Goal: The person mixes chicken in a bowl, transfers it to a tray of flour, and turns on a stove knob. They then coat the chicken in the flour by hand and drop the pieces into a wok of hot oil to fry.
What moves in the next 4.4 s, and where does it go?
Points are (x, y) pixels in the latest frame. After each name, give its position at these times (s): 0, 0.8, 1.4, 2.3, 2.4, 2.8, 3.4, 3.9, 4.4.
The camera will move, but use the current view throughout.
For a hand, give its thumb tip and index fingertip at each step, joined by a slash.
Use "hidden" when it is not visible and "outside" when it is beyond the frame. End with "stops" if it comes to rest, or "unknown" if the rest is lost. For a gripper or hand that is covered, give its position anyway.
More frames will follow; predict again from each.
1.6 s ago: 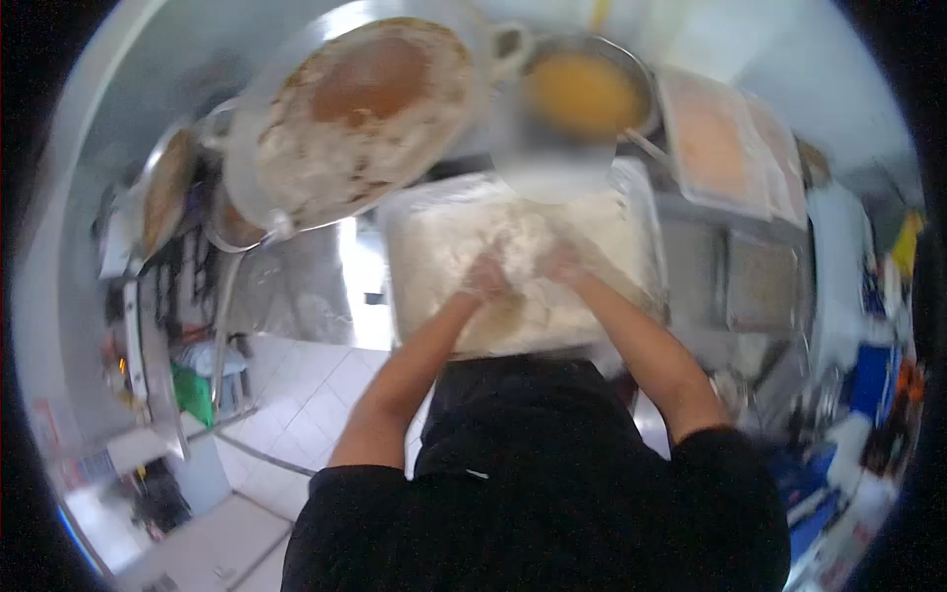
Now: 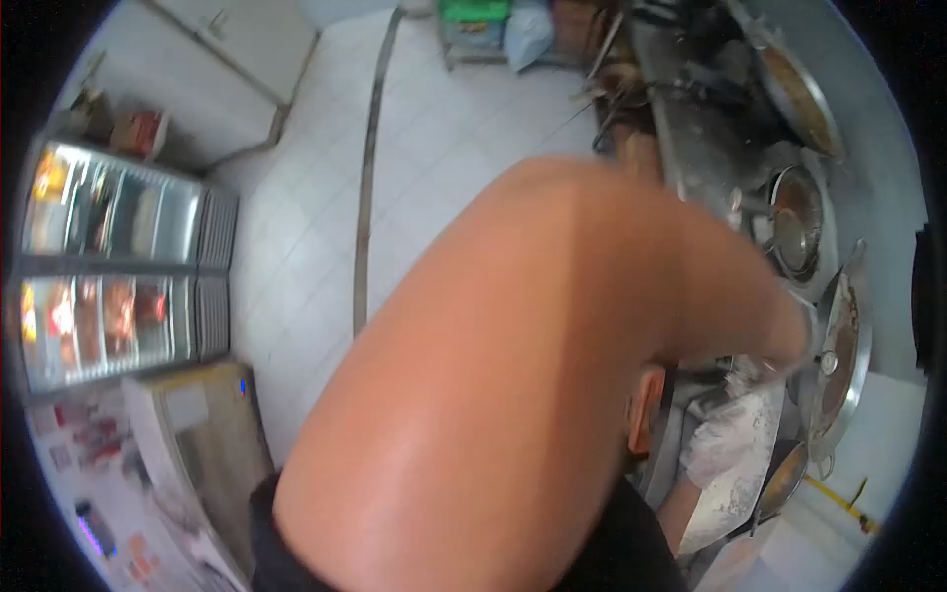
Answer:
left hand: (723, 443)/(735, 420) (330, 141)/(341, 149) (342, 9)/(352, 12) (369, 27)/(375, 31) (368, 28)/(374, 33) (362, 30)/(369, 34) (368, 17)/(376, 18) (378, 20)/(379, 27) (373, 45)/(380, 49)
right hand: (742, 438)/(745, 422) outside outside outside outside outside outside outside outside

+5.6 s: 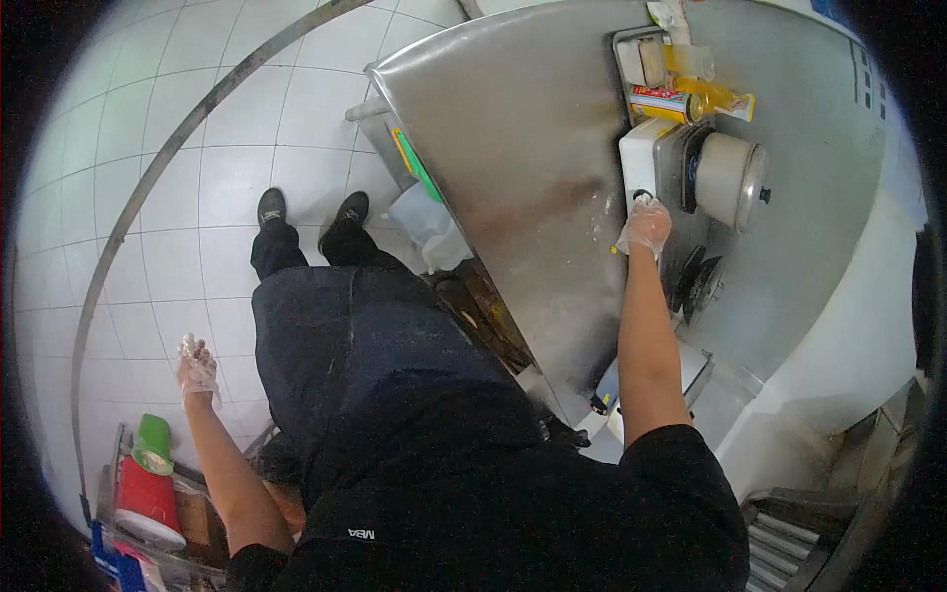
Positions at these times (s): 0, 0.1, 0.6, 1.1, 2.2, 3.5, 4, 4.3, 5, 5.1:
black stove knob: (642, 197) (642, 196) (647, 199) (646, 199) (645, 198) hidden hidden (640, 315) stops
left hand: (183, 344)/(192, 335) (184, 346)/(192, 337) (176, 344)/(184, 336) (167, 332)/(176, 326) (180, 340)/(188, 336) (168, 289)/(176, 279) (208, 223)/(208, 226) (296, 367)/(285, 363) outside outside
right hand: (641, 201)/(647, 209) (642, 200)/(648, 208) (640, 208)/(647, 215) (641, 201)/(646, 208) (642, 201)/(646, 207) (629, 213)/(613, 208) (623, 513)/(625, 487) (354, 583)/(352, 569) outside outside

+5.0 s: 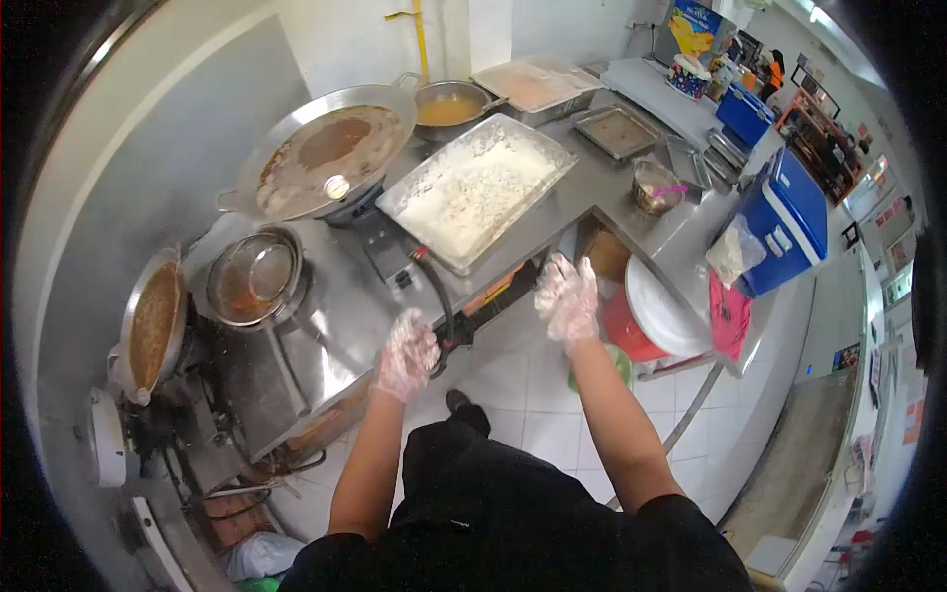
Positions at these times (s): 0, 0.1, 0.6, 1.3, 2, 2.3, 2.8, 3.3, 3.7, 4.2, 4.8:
flour-coated chicken piece: hidden hidden hidden hidden hidden hidden hidden (525, 157) (456, 64) (364, 164) hidden
left hand: (405, 325)/(416, 318) (420, 264)/(431, 257) (469, 239)/(460, 240) (505, 188)/(485, 181) (496, 204)/(489, 194) (504, 180)/(494, 181) (466, 219)/(445, 204) (453, 217)/(426, 203) (453, 215)/(430, 202) stops
right hand: (585, 261)/(559, 259) (568, 209)/(546, 209) (541, 183)/(540, 168) (502, 189)/(490, 175) (514, 181)/(509, 177) (527, 165)/(522, 164) (503, 192)/(492, 181) (531, 156)/(524, 152) (465, 53)/(449, 58) (368, 145)/(366, 149) (383, 117)/(382, 120)

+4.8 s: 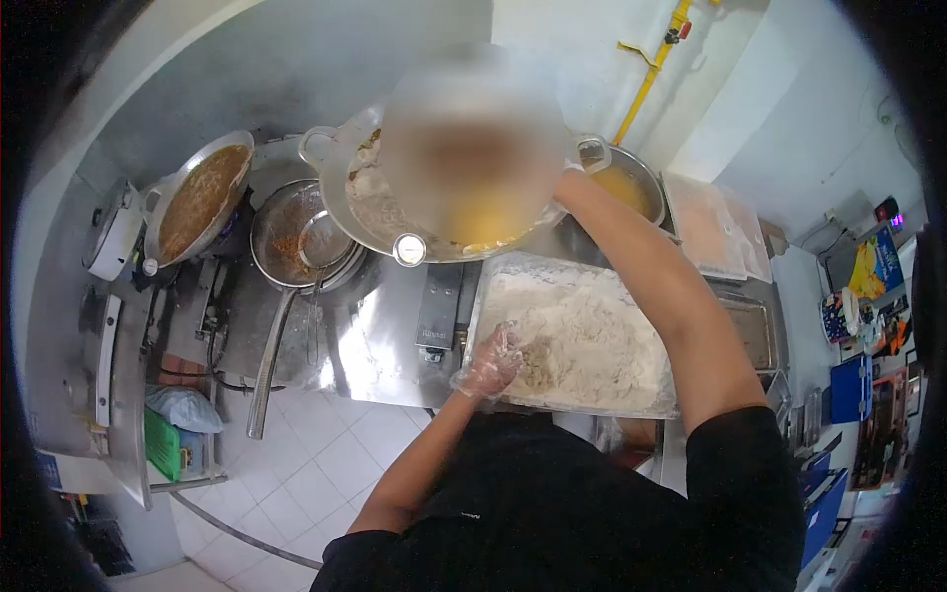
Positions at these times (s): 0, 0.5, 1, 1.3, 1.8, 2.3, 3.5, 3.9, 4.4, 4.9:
flour-coated chicken piece: hidden hidden hidden (626, 319) (621, 214) hidden hidden hidden hidden hidden
flour-coated chicken piece: hidden hidden hidden hidden hidden hidden (578, 329) (563, 186) hidden hidden
left hand: (518, 354)/(513, 329) (469, 337)/(468, 338) (427, 354)/(439, 356) (426, 355)/(436, 356) (427, 360)/(436, 361) (414, 360)/(422, 360) (534, 350)/(531, 347) (593, 373)/(592, 358) (559, 360)/(555, 352) (582, 353)/(577, 337)
right hand: (533, 184)/(531, 184) (609, 276)/(615, 271) (594, 318)/(592, 307) (634, 316)/(633, 302) (631, 202)/(617, 193) (528, 191)/(519, 182) (589, 332)/(581, 322) (559, 231)/(550, 215) (545, 136)/(539, 119) (627, 367)/(626, 339)

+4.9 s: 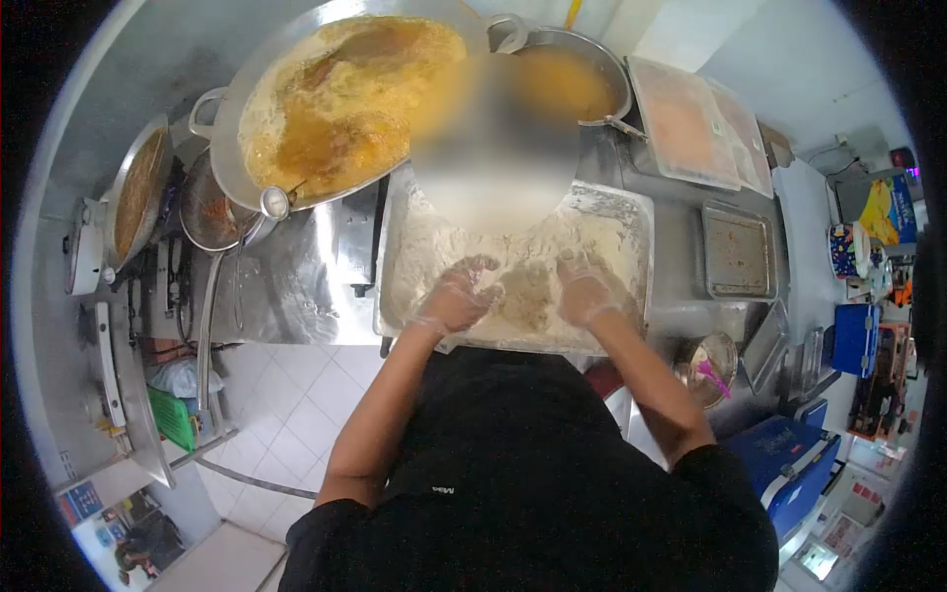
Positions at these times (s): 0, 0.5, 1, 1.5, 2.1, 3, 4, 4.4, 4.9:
flour-coated chicken piece: hidden hidden hidden (596, 251) (362, 113) hidden hidden hidden hidden
left hand: (495, 288)/(491, 267) (480, 302)/(478, 288) (476, 304)/(470, 289) (440, 294)/(435, 281) (451, 300)/(444, 282) (464, 297)/(455, 272) (496, 259)/(489, 252) (517, 253)/(512, 242) (534, 247)/(532, 242)
right hand: (569, 297)/(570, 261) (582, 282)/(589, 268) (572, 271)/(566, 251) (606, 250)/(599, 237) (360, 104)/(361, 89) (523, 244)/(536, 217) (585, 252)/(577, 232) (563, 259)/(562, 244) (583, 251)/(583, 245)

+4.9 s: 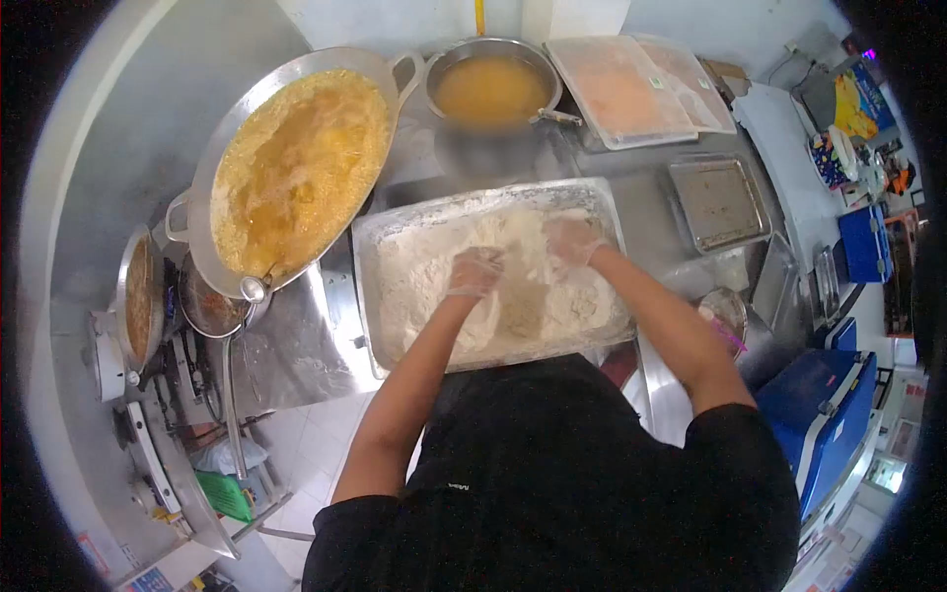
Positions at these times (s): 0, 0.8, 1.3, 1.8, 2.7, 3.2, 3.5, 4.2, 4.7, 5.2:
flour-coated chicken piece: hidden (433, 196) (292, 151) hidden hidden hidden hidden hidden hidden hidden
left hand: (497, 262)/(495, 256) (408, 331)/(408, 310) (416, 337)/(410, 312) (444, 323)/(431, 291) (524, 247)/(522, 240) (518, 268)/(513, 265) (525, 266)/(520, 260) (524, 258)/(513, 262) (531, 267)/(522, 270) (480, 288)/(483, 285)
right hand: (548, 250)/(548, 244) (442, 199)/(424, 181) (275, 128)/(271, 114) (528, 195)/(529, 181) (570, 241)/(567, 231) (571, 254)/(568, 250) (554, 256)/(555, 252) (568, 242)/(567, 239) (552, 252)/(552, 245) (542, 267)/(538, 246)

